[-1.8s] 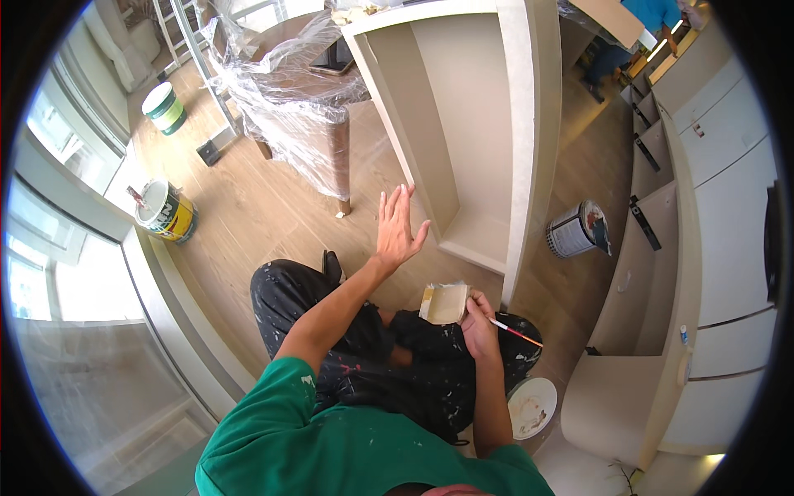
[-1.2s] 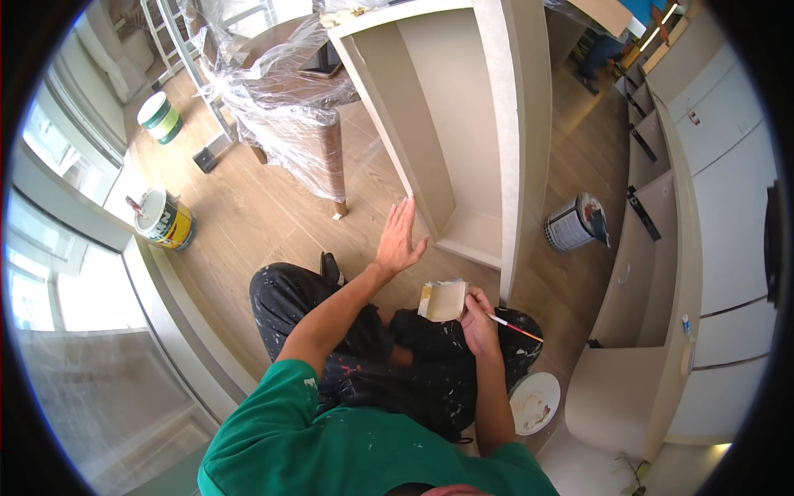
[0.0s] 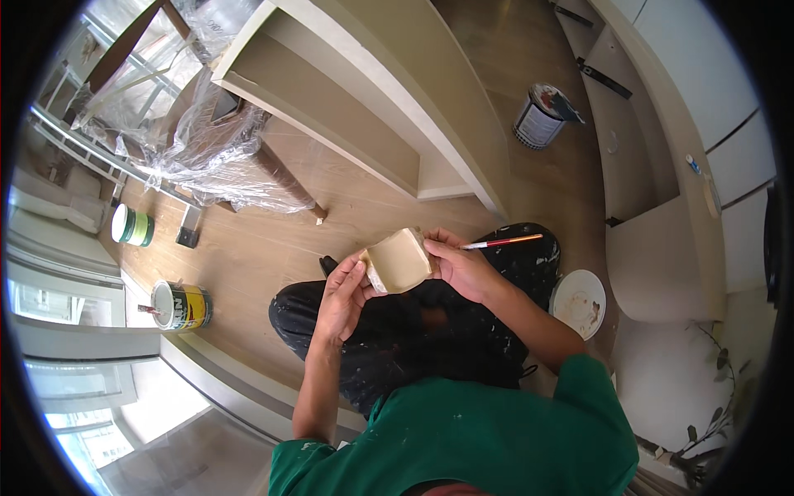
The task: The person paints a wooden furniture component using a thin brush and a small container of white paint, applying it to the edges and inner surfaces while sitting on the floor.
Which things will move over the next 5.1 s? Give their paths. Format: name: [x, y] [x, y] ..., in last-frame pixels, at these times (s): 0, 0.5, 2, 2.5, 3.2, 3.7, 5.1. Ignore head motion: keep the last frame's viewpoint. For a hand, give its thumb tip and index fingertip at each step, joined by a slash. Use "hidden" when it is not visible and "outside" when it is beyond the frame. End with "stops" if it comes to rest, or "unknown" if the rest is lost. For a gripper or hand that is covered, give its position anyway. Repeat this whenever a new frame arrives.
small square paint container: [398, 262] [504, 284] [581, 302] stops
thin red paintbrush: [494, 243] [595, 294] [631, 268] [589, 338] [573, 337] [573, 334] [566, 350]
beige wooden drawer: [366, 112] [366, 112] [366, 112] [366, 112] [366, 112] [366, 112] [405, 74]
left hand: [358, 260]/[377, 249] [475, 274]/[487, 265] [449, 248]/[449, 230] [390, 244]/[388, 231] [391, 253]/[388, 239] [391, 253]/[389, 239] [331, 110]/[324, 110]
right hand: [430, 241]/[421, 242] [581, 264]/[557, 249] [617, 293]/[622, 269] [585, 354]/[589, 318] [577, 344]/[574, 314] [581, 341]/[573, 314] [499, 136]/[507, 109]

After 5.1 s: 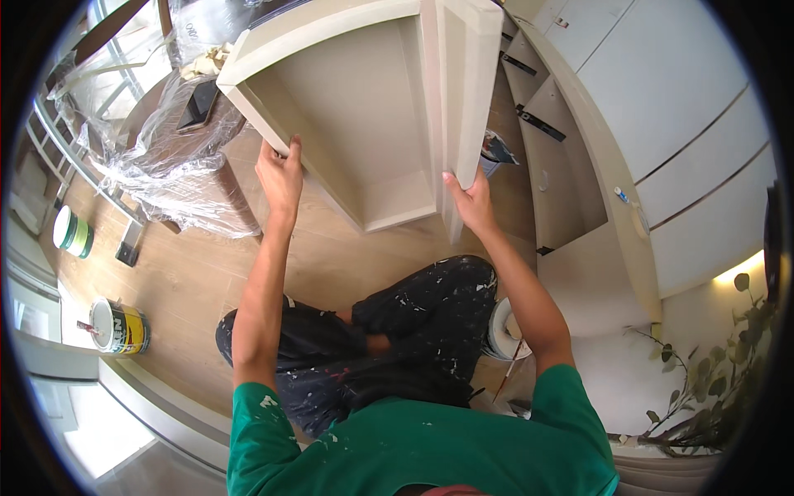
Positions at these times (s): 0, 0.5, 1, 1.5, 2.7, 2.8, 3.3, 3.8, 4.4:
small square paint container: [520, 322] [520, 322] [520, 322] [520, 322] [520, 322] [520, 322] [520, 323] [512, 269] [443, 254]
thin red paintbrush: [511, 366] [511, 366] [511, 366] [511, 366] [511, 366] [511, 366] [514, 355] [604, 301] [565, 232]
beige wooden drawer: [366, 112] [390, 118] [383, 112] [466, 168] stops
left hand: [296, 137]/[289, 136] [318, 136]/[290, 110] [330, 136]/[282, 113] [226, 277]/[196, 255] [453, 327]/[448, 275] [482, 342]/[502, 290] [501, 338]/[530, 297] [494, 295]/[504, 228] [427, 287]/[415, 203]
right hand: [446, 174]/[454, 151] [450, 168]/[450, 162] [443, 179]/[453, 158] [516, 296]/[520, 274] [529, 356]/[524, 336] [520, 374]/[510, 354] [517, 371]/[512, 352] [594, 306]/[592, 297] [551, 237]/[545, 229]

